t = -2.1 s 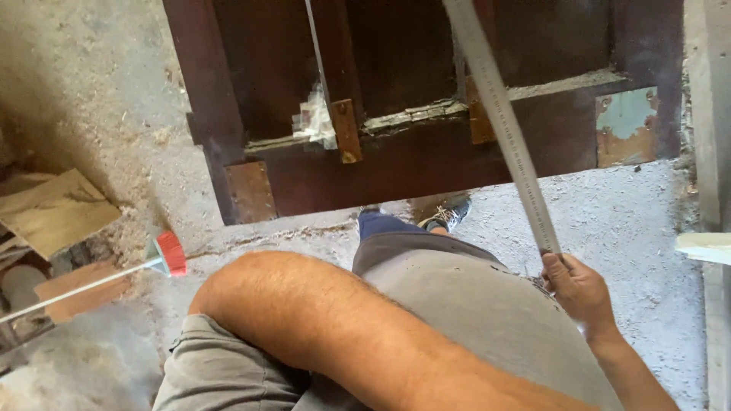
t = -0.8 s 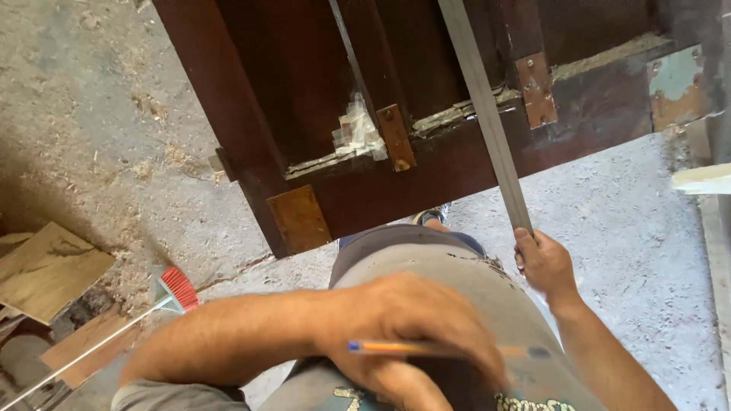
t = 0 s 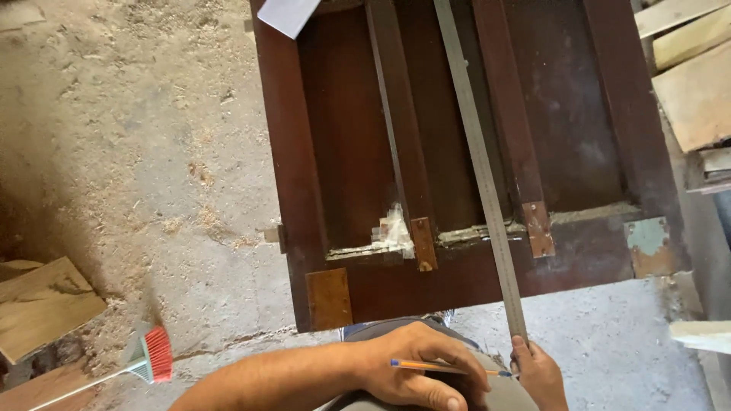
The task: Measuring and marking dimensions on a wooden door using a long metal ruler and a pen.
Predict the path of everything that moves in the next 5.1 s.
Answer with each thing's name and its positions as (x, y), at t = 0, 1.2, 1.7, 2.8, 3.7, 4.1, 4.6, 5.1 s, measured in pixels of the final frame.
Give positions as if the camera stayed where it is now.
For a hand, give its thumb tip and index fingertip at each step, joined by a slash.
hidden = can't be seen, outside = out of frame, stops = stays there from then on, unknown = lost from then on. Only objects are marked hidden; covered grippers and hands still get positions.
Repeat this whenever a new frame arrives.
long metal ruler: (481, 166) (479, 168) (474, 155) (473, 155) (489, 194) (490, 197) stops
orange ballpoint pen with blue end: (448, 368) (460, 164) (453, 146) (452, 145) (458, 149) (457, 149) (463, 161) (460, 175)
left hand: (461, 406)/(482, 389) (471, 148)/(475, 154) (461, 140)/(459, 141) (461, 139)/(466, 143) (473, 138)/(474, 142) (472, 137)/(474, 141) (481, 134)/(466, 141) (457, 149)/(460, 146)

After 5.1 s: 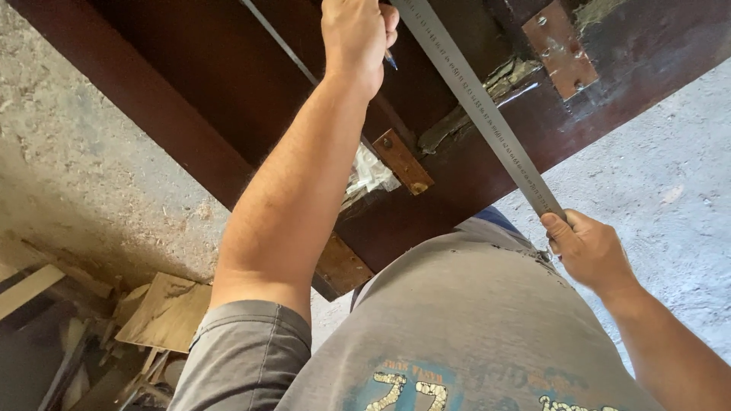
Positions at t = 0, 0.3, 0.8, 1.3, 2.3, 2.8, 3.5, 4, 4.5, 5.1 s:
long metal ruler: (453, 65) (454, 70) (460, 72) (465, 74) (466, 76) stops
orange ballpoint pen with blue end: (387, 56) (383, 57) (396, 91) (438, 101) (437, 107) stops
left hand: (362, 12)/(359, 11) (358, 15)/outside (397, 48)/(435, 88) (468, 100)/(454, 117) (466, 105)/(440, 120) (464, 104)/(435, 120) (464, 103)/(418, 116) (461, 101)/(428, 119) stops

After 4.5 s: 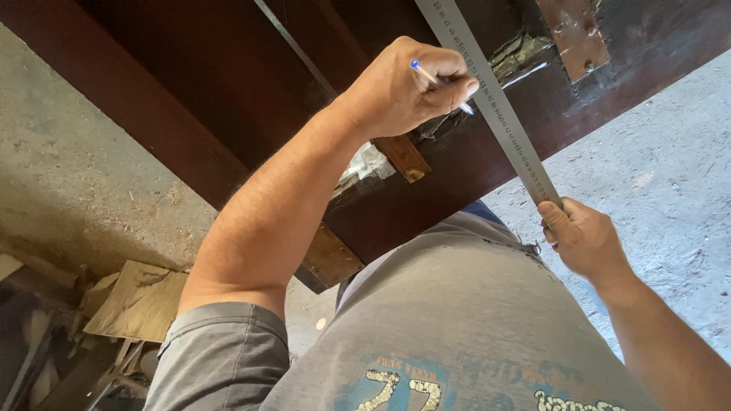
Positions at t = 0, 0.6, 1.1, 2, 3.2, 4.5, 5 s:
long metal ruler: (471, 55) (472, 57) (473, 58) (473, 58) (478, 61) (481, 66) (479, 69)
orange ballpoint pen with blue end: (441, 87) (441, 87) (442, 88) (440, 84) (422, 65) (417, 61) (422, 59)
left hand: (473, 83)/(431, 99) (473, 81)/(431, 98) (476, 86)/(440, 101) (475, 82)/(452, 99) (456, 51)/(445, 83) (448, 45)/(439, 76) (456, 43)/(445, 74)

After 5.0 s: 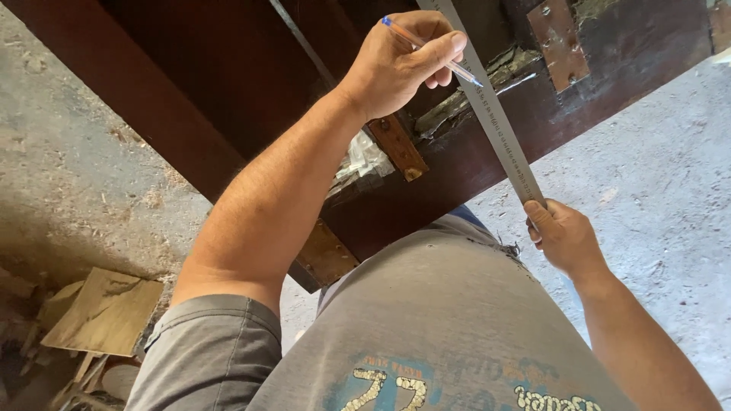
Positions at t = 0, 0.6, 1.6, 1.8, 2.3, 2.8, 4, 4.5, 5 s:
long metal ruler: (473, 74) (468, 68) (459, 59) (455, 51) (477, 63) (515, 93) (463, 76) (516, 111) (512, 128)
orange ballpoint pen with blue end: (432, 51) (436, 53) (400, 207) (406, 234) (458, 277) (478, 318) hidden hidden hidden
left hand: (465, 38)/(452, 67) (467, 36)/(457, 67) (423, 199)/(424, 210) (434, 230)/(434, 231) (488, 271)/(492, 269) (503, 314)/(504, 300) unknown
right hand: (526, 199)/(532, 231) (516, 172)/(516, 204) (514, 166)/(511, 203) (514, 171)/(512, 203) (531, 178)/(539, 206) (546, 190)/(562, 218) (514, 196)/(511, 213) (545, 210)/(548, 234) (532, 200)/(573, 227)

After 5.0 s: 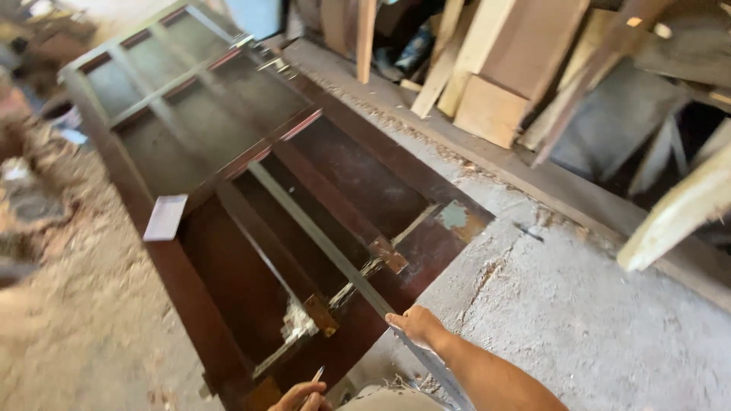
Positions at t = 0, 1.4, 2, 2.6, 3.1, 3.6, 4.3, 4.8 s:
long metal ruler: (348, 271) (331, 260) (327, 264) (317, 259) (323, 265) (324, 266) (332, 269) (334, 270)
right hand: (385, 315)/(411, 325) (383, 316)/(400, 337) (376, 320)/(392, 339) (369, 323)/(389, 342) stops

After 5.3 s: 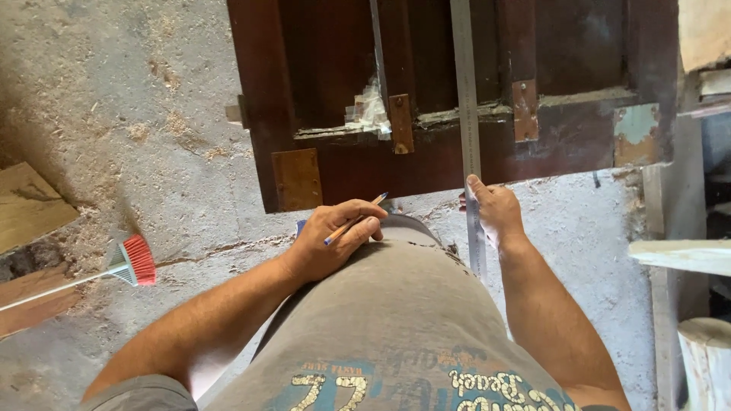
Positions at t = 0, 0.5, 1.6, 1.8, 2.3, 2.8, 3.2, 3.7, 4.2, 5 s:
long metal ruler: (467, 97) (469, 101) (472, 103) (471, 104) (472, 107) (464, 102) (471, 95) (475, 94) (476, 126) (475, 130)
orange ballpoint pen with blue end: (355, 218) (354, 221) (362, 224) (362, 224) (365, 225) (385, 175) (428, 95) (481, 71) (496, 76) (496, 77)
left hand: (376, 221)/(386, 216) (374, 224)/(384, 219) (381, 227)/(390, 222) (383, 229)/(390, 222) (386, 228)/(394, 219) (401, 173)/(410, 174) (444, 105)/(446, 113) (496, 83)/(484, 96) (507, 90)/(488, 95) (506, 89)/(481, 87)
right hand: (459, 175)/(466, 211) (461, 173)/(461, 203) (468, 171)/(466, 206) (465, 172)/(465, 208) (468, 170)/(468, 207) (473, 176)/(473, 208) (477, 162)/(471, 199) (483, 159)/(472, 192) stops

